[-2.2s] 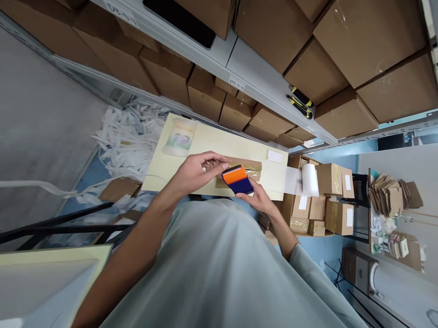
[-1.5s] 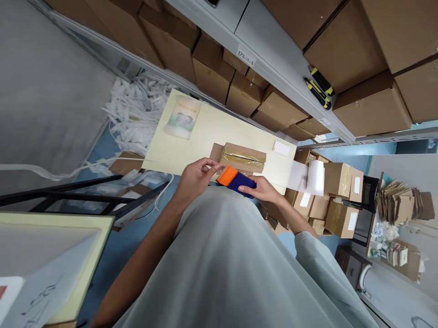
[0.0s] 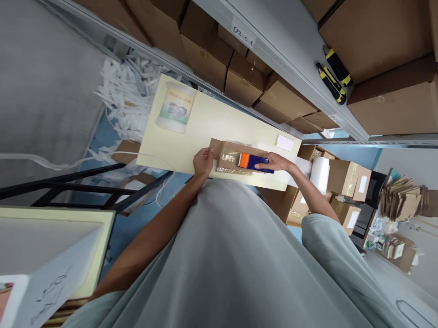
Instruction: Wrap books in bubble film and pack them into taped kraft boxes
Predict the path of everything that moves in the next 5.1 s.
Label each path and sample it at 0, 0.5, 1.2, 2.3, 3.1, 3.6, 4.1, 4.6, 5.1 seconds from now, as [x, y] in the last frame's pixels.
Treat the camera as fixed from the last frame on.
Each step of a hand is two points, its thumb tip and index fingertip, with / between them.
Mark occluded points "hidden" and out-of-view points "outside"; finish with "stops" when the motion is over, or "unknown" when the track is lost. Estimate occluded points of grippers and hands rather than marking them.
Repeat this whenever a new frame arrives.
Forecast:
orange and blue tape dispenser: [255, 162] [259, 164] [295, 174] [288, 143] [288, 25] [292, 35] stops
small kraft box with white label: [237, 158] [237, 158] [239, 160] [251, 169] [247, 178] [251, 168] [249, 165] [253, 171] [235, 154]
left hand: [217, 151]/[214, 150] [224, 153]/[222, 154] [225, 153]/[221, 151] [253, 143]/[255, 132] [284, 104]/[298, 73] [226, 158]/[222, 147] [240, 157]/[228, 155] [229, 156]/[226, 160] [206, 153]/[206, 150]
right hand: [254, 169]/[263, 169] [255, 171]/[263, 172] [296, 180]/[297, 180] [284, 148]/[291, 147] [292, 46]/[297, 29] [270, 165]/[276, 157] [257, 161]/[263, 161] [273, 168]/[268, 164] [252, 168]/[251, 167]

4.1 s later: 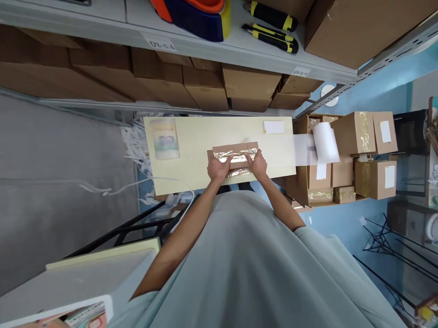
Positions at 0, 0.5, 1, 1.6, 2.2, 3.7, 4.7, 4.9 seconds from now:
small kraft box with white label: [235, 159] [233, 161] [211, 150] [207, 161] [199, 156] [206, 162] [212, 159] [211, 159]
left hand: [230, 155]/[219, 159] [212, 158]/[214, 163] [191, 164]/[192, 161] [193, 151]/[192, 148] [171, 162]/[170, 158] [187, 168]/[191, 161] [194, 180]/[194, 177] [194, 179]/[197, 177]
right hand: [247, 153]/[256, 151] [258, 152]/[255, 151] [239, 160]/[241, 161] [230, 153]/[237, 149] [231, 160]/[235, 159] [224, 164]/[223, 159] [226, 152]/[225, 145] [228, 149]/[223, 146]

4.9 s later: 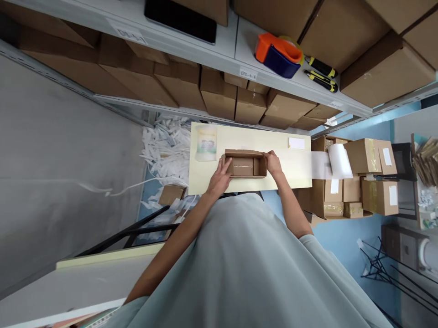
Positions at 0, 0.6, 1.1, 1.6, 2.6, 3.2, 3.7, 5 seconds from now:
bubble-wrapped book: [206, 144] [206, 140] [207, 128] [246, 158] [247, 166] [247, 166] hidden hidden
left hand: [234, 179]/[237, 178] [207, 146]/[197, 143] [203, 139]/[203, 136] [234, 163]/[242, 160] [236, 182]/[235, 171] [236, 182]/[238, 168] [233, 163]/[220, 139] [230, 162]/[232, 162]
right hand: [265, 156]/[259, 153] [262, 160]/[260, 153] [267, 163]/[263, 158] [253, 163]/[247, 150] [257, 186]/[260, 169] [263, 180]/[262, 168] [263, 165]/[270, 149] [261, 164]/[258, 161]

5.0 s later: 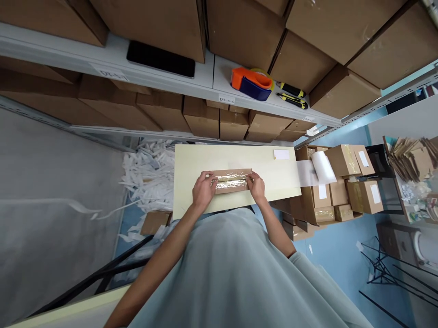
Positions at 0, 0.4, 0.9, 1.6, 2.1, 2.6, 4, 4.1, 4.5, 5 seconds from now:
orange and blue tape dispenser: [253, 84] [253, 84] [249, 80] [237, 115] [223, 177] [214, 189] [229, 194] [240, 189] [245, 177] [244, 175]
left hand: [216, 180]/[218, 180] [220, 165]/[224, 167] [248, 86]/[253, 86] [219, 133]/[220, 129] [189, 180]/[196, 170] [189, 190]/[198, 189] [202, 187]/[206, 190] [197, 186]/[200, 189] [196, 186]/[197, 187] unknown
right hand: [248, 178]/[245, 175] [250, 168]/[248, 165] [251, 92]/[253, 78] [238, 128]/[241, 114] [224, 192]/[226, 177] [223, 202]/[223, 186] [230, 202]/[240, 197] [240, 195]/[250, 192] [244, 183]/[253, 179] [243, 183]/[251, 179]

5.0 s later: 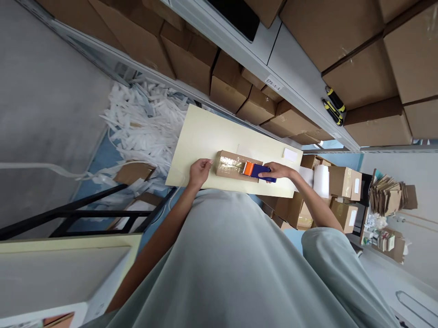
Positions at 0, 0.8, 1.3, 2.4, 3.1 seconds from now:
orange and blue tape dispenser: [259, 171] [259, 173] [288, 179] [276, 151] [296, 71]
small kraft box with white label: [237, 167] [237, 167] [237, 167] [251, 172] [248, 174]
right hand: [256, 180]/[262, 176] [256, 185]/[262, 182] [293, 188]/[293, 186] [282, 158]/[284, 158] [308, 86]/[308, 75]

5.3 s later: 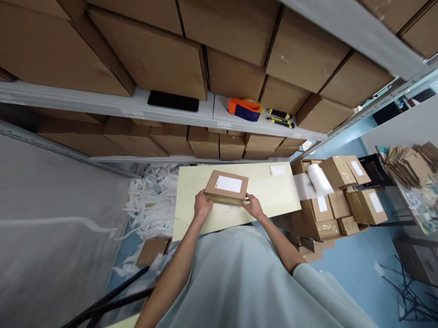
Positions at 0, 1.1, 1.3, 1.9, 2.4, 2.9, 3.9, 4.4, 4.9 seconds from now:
orange and blue tape dispenser: [245, 109] [241, 108] [249, 141] [242, 187] [242, 208] [258, 214] [271, 201] [266, 198] [264, 203]
left hand: [210, 198]/[207, 188] [237, 143]/[237, 135] [239, 164]/[237, 158] [233, 196]/[231, 190] [231, 200]/[231, 197] [249, 210]/[248, 212] [232, 214]/[232, 216] [229, 203]/[228, 203] unknown
right hand: [242, 203]/[243, 194] [246, 120]/[248, 111] [245, 149]/[244, 144] [238, 197]/[235, 192] [243, 224]/[247, 217] [265, 224]/[266, 219] [271, 210]/[275, 203] [265, 208]/[269, 203] [264, 210]/[268, 206]

